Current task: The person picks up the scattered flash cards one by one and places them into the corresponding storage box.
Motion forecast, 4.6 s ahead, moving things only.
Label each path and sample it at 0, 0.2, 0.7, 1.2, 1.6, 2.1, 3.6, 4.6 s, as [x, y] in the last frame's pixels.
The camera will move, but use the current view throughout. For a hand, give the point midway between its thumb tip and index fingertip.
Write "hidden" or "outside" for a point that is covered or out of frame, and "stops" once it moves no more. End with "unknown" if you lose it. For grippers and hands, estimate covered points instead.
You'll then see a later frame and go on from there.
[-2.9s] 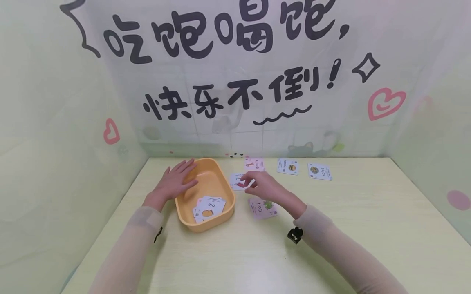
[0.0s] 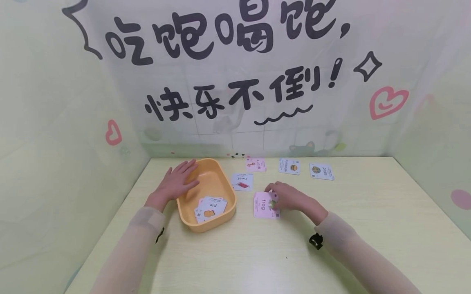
pink frog flash card: [266, 205] [267, 205] [266, 201] [261, 192] [251, 183] [230, 186] [217, 208] [217, 208]
right hand: [263, 200] [264, 199] [265, 193] [261, 184] [252, 176] [230, 178] [222, 191] [237, 185]

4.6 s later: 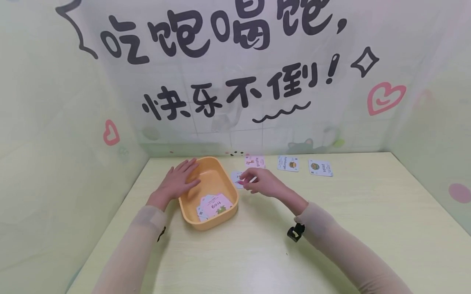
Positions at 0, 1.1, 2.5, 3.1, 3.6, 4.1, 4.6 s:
right hand: [236, 183] [268, 171] [310, 167] [310, 171] stops

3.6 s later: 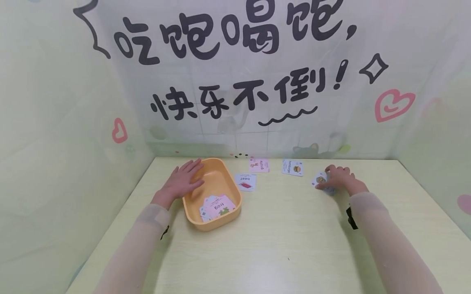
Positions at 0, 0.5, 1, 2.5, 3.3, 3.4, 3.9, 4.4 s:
salad flash card: [322, 181] [322, 182] [321, 179] [318, 177] [305, 171] [302, 170] [286, 166] [272, 166]
right hand: [315, 178] [315, 180] [313, 178] [318, 171] [304, 165] [302, 164] [285, 159] [271, 159]

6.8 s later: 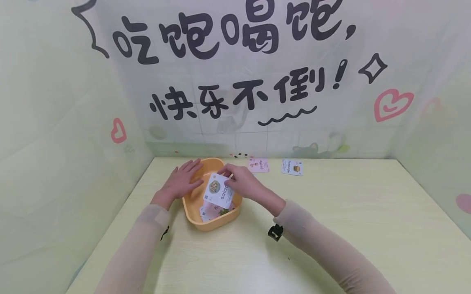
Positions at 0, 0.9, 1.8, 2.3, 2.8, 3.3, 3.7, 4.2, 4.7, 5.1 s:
salad flash card: [219, 190] [221, 206] stops
beef flash card: [245, 182] [245, 182] [245, 182] [245, 182] [246, 183] [250, 186] [254, 188] [255, 180] [241, 169] [226, 183]
right hand: [215, 179] [221, 185] [234, 178] [239, 184] [243, 186] [248, 185] [252, 183] [252, 174] [239, 164] [223, 177]

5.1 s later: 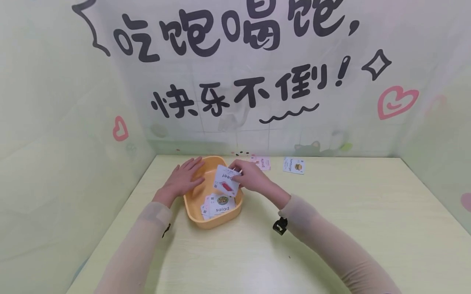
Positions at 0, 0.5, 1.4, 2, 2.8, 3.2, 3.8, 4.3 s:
beef flash card: [227, 181] [225, 198] [220, 204] stops
right hand: [224, 175] [222, 185] [247, 171] [274, 159] [292, 168] [293, 174] [294, 171] [296, 166]

